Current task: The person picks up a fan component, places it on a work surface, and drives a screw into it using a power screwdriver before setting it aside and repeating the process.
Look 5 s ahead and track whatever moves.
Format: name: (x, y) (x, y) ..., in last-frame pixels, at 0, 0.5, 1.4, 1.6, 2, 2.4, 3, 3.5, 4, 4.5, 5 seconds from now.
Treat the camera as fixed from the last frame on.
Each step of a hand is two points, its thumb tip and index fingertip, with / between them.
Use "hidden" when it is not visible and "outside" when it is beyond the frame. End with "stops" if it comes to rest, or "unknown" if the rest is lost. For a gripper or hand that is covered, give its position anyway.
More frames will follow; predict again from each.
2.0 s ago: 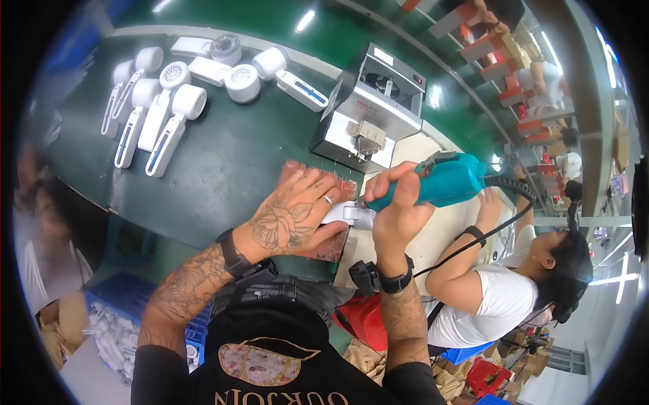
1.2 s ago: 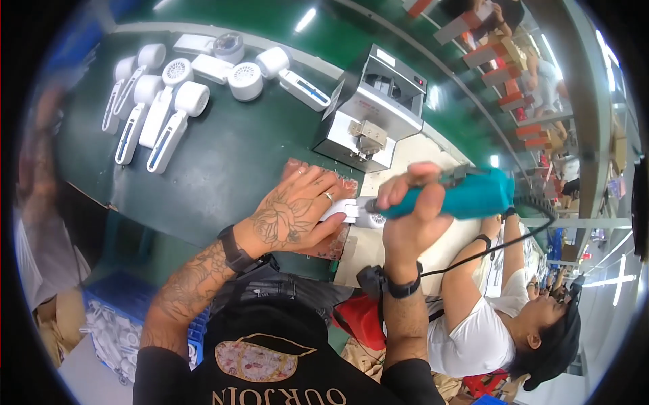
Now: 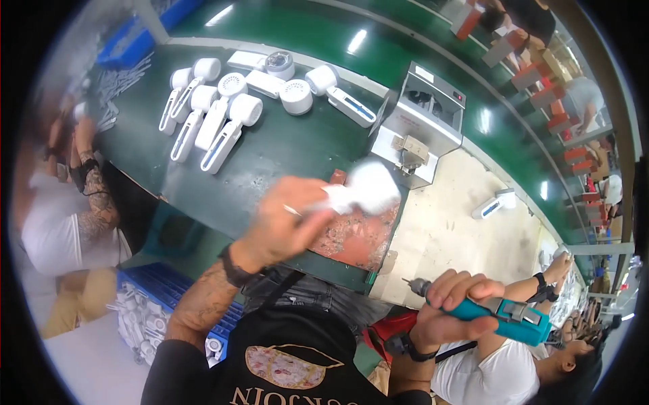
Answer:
teal power screwdriver: (491, 313) (486, 321) (499, 309) (486, 290) (477, 258) (476, 253) (480, 253) (492, 152) (468, 154) (468, 200) (467, 187)
white handheld fan: (350, 194) (303, 164) (233, 121) stops
white handheld fan: (495, 205) (495, 205) (446, 236) (407, 237) (388, 242) (389, 241) (389, 241) (390, 228) (385, 225) stops
left hand: (323, 215)/(327, 198) (305, 133)/(308, 104) (425, 242)/(433, 228) (388, 245)/(397, 229) (385, 253)/(389, 234) (385, 254)/(387, 233) (388, 253)/(390, 233) (381, 241)/(387, 215) (380, 239)/(385, 212) stops
right hand: (499, 329)/(476, 287) (469, 331)/(461, 295) (489, 315)/(476, 281) (479, 303)/(460, 257) (474, 270)/(449, 219) (469, 261)/(446, 214) (471, 264)/(447, 213) (477, 136)/(455, 130) (449, 140)/(434, 142) (444, 194)/(429, 183) (450, 177)/(433, 173)

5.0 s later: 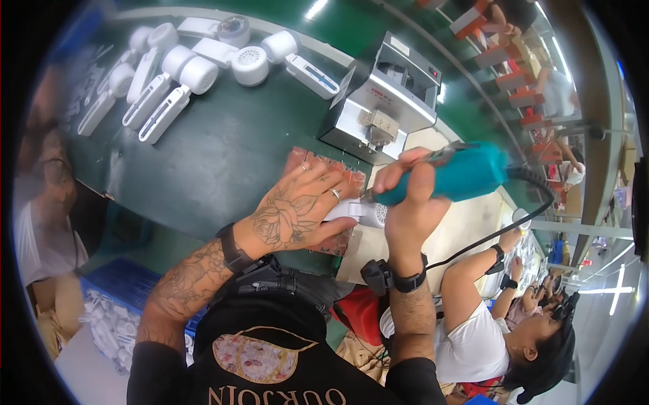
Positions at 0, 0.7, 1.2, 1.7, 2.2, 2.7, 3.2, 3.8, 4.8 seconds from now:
teal power screwdriver: (446, 175) (466, 197) (445, 222) (494, 213) (479, 178) (457, 178) (460, 171) (467, 189) (462, 192)
white handheld fan: (352, 211) (356, 211) (352, 208) (348, 224) (150, 157) (160, 161) (182, 163) (207, 147) (204, 126)
left hand: (348, 223)/(351, 190) (341, 214)/(351, 193) (342, 217)/(354, 193) (319, 235)/(342, 212) (150, 153)/(163, 133) (163, 167)/(166, 152) (185, 160)/(180, 144) (220, 158)/(217, 142) (203, 145)/(182, 117)
right hand: (431, 166)/(407, 157) (452, 184)/(423, 161) (426, 225)/(408, 203) (448, 210)/(447, 180) (450, 158)/(460, 152) (419, 163)/(448, 153) (429, 161)/(435, 151) (467, 179)/(451, 157) (456, 186)/(446, 162)

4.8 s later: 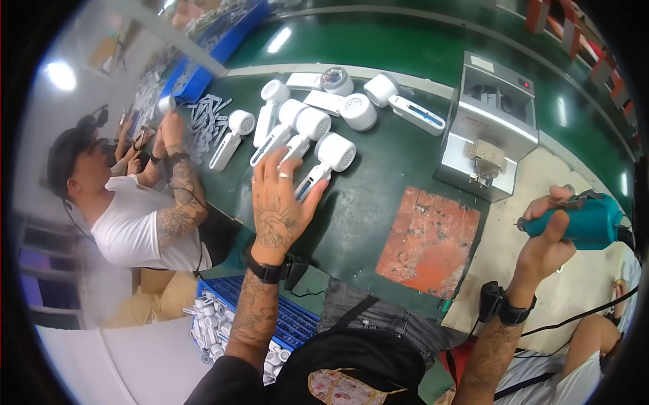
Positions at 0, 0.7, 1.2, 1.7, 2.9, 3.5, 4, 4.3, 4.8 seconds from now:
teal power screwdriver: (573, 223) (572, 220) (569, 229) (572, 231) (563, 226) (566, 234) (568, 236) (565, 240) (559, 244)
white handheld fan: (303, 137) (268, 115) (260, 123) stops
white handheld fan: (323, 167) (283, 129) (270, 147) stops
white handheld fan with blue slot: (405, 105) (405, 105) (397, 101) (326, 87) stops
left hand: (323, 183)/(302, 159) (297, 132)/(280, 102) (434, 139)/(440, 115) (400, 116)/(389, 87) (433, 145)/(432, 125) (435, 147)/(433, 129) (434, 149)/(433, 132) (433, 150)/(434, 133) (435, 155)/(437, 136)
right hand: (565, 215)/(557, 188) (558, 217)/(550, 189) (556, 226)/(552, 194) (559, 226)/(554, 198) (551, 217)/(548, 191) (549, 226)/(549, 199) (547, 225)/(550, 205) (543, 228)/(545, 208) (531, 227)/(538, 207)

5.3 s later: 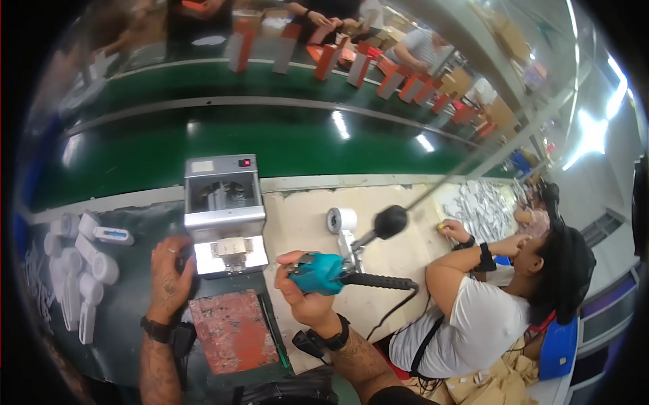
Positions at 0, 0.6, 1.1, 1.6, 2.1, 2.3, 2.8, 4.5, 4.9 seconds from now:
teal power screwdriver: (316, 273) (317, 266) (322, 267) (311, 265) (373, 327) (385, 349) (387, 346) (245, 291) (241, 279)
white handheld fan: (345, 235) (345, 235) (345, 235) (345, 235) (345, 235) (346, 239) (313, 296) (257, 309) (255, 308)
left hand: (190, 261)/(188, 245) (183, 260)/(182, 245) (184, 261)/(183, 244) (183, 252)/(181, 241) (342, 241)/(327, 235) (362, 245)/(344, 233) (308, 308)/(300, 297) (253, 322)/(247, 299) (251, 320)/(244, 296)
right hand: (277, 281)/(284, 257) (273, 275)/(285, 251) (281, 275)/(288, 250) (278, 277)/(280, 246) (344, 330)/(337, 288) (353, 354)/(349, 309) (366, 353)/(339, 325) (259, 291)/(256, 269) (252, 274)/(250, 264)

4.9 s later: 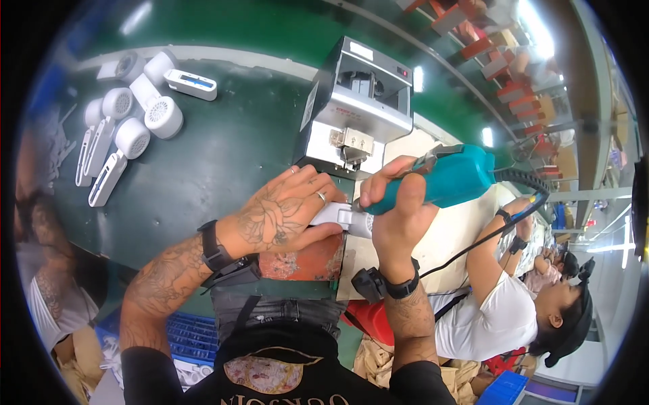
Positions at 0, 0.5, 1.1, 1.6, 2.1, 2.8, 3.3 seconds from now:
teal power screwdriver: (434, 181) (435, 139) (439, 226) (431, 222) (437, 224) (443, 269) (427, 195)
white handheld fan: (343, 217) (343, 217) (340, 216) (338, 215) (328, 215) (162, 136) (155, 141)
left hand: (335, 228)/(336, 200) (328, 227)/(334, 203) (328, 227)/(336, 202) (327, 225)/(335, 201) (323, 230)/(342, 203) (188, 163)/(193, 129) (279, 122)/(275, 125)
right hand: (422, 181)/(390, 170) (419, 126)/(389, 128) (435, 231)/(398, 195) (432, 234)/(398, 200) (391, 222)/(378, 205) (392, 264)/(414, 232) (493, 332)/(491, 317)

